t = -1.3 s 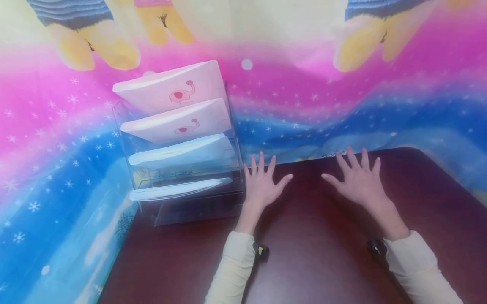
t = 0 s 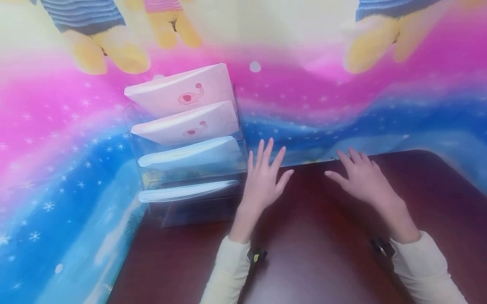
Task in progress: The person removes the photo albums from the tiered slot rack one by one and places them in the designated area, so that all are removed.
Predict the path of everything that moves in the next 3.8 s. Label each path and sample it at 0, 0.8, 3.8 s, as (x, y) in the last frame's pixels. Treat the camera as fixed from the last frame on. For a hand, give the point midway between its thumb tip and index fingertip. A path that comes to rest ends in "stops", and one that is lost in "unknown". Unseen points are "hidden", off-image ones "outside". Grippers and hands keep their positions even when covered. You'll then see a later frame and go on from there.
left hand: (291, 159) (199, 146) unknown
right hand: (335, 162) (313, 150) (219, 181)

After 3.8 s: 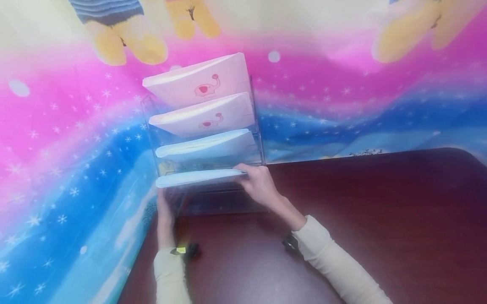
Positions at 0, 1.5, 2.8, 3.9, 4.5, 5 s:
blue whale photo album: (202, 178) (197, 167) (334, 129) (316, 162) (306, 170) (304, 171)
right hand: (234, 175) (233, 164) (374, 109) (348, 144) (341, 152) (333, 157)

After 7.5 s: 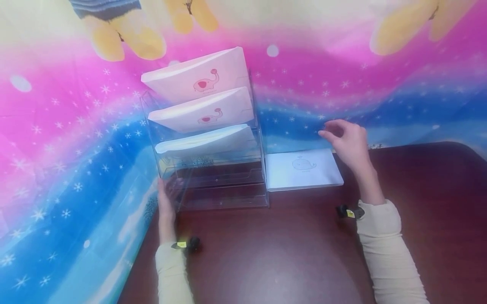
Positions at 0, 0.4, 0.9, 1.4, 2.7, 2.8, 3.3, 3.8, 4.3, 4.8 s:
right hand: (325, 128) (317, 125) (307, 125) (302, 123) (297, 118) (294, 115) (266, 126) (238, 133) (228, 139) (227, 134)

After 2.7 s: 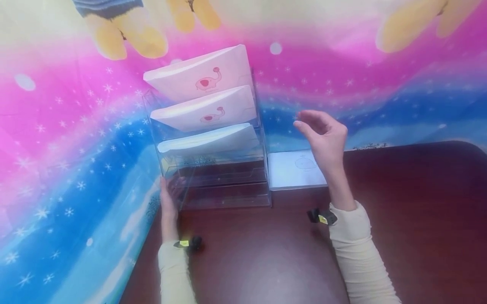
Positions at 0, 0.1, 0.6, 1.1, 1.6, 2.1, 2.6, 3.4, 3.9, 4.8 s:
blue whale photo album: (209, 141) (209, 141) (209, 141) (210, 140) (208, 140) (208, 137) (208, 138) (207, 143) (207, 143) (239, 127)
right hand: (300, 117) (297, 114) (268, 125) (240, 132) (230, 138) (229, 133) (229, 135) (234, 139) (232, 139) (269, 119)

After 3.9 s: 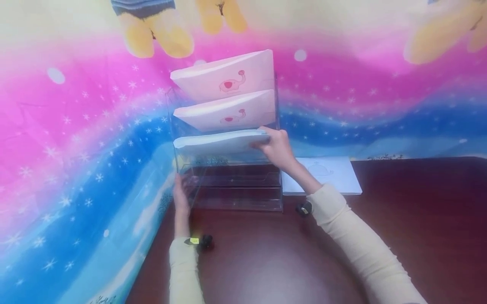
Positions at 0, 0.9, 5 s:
blue whale photo album: (222, 144) (254, 131) hidden
right hand: (252, 141) (294, 124) unknown

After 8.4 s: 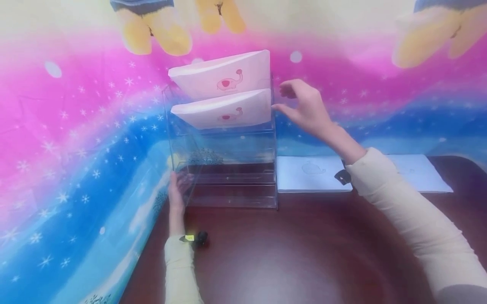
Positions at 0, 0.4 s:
right hand: (278, 97) (268, 96)

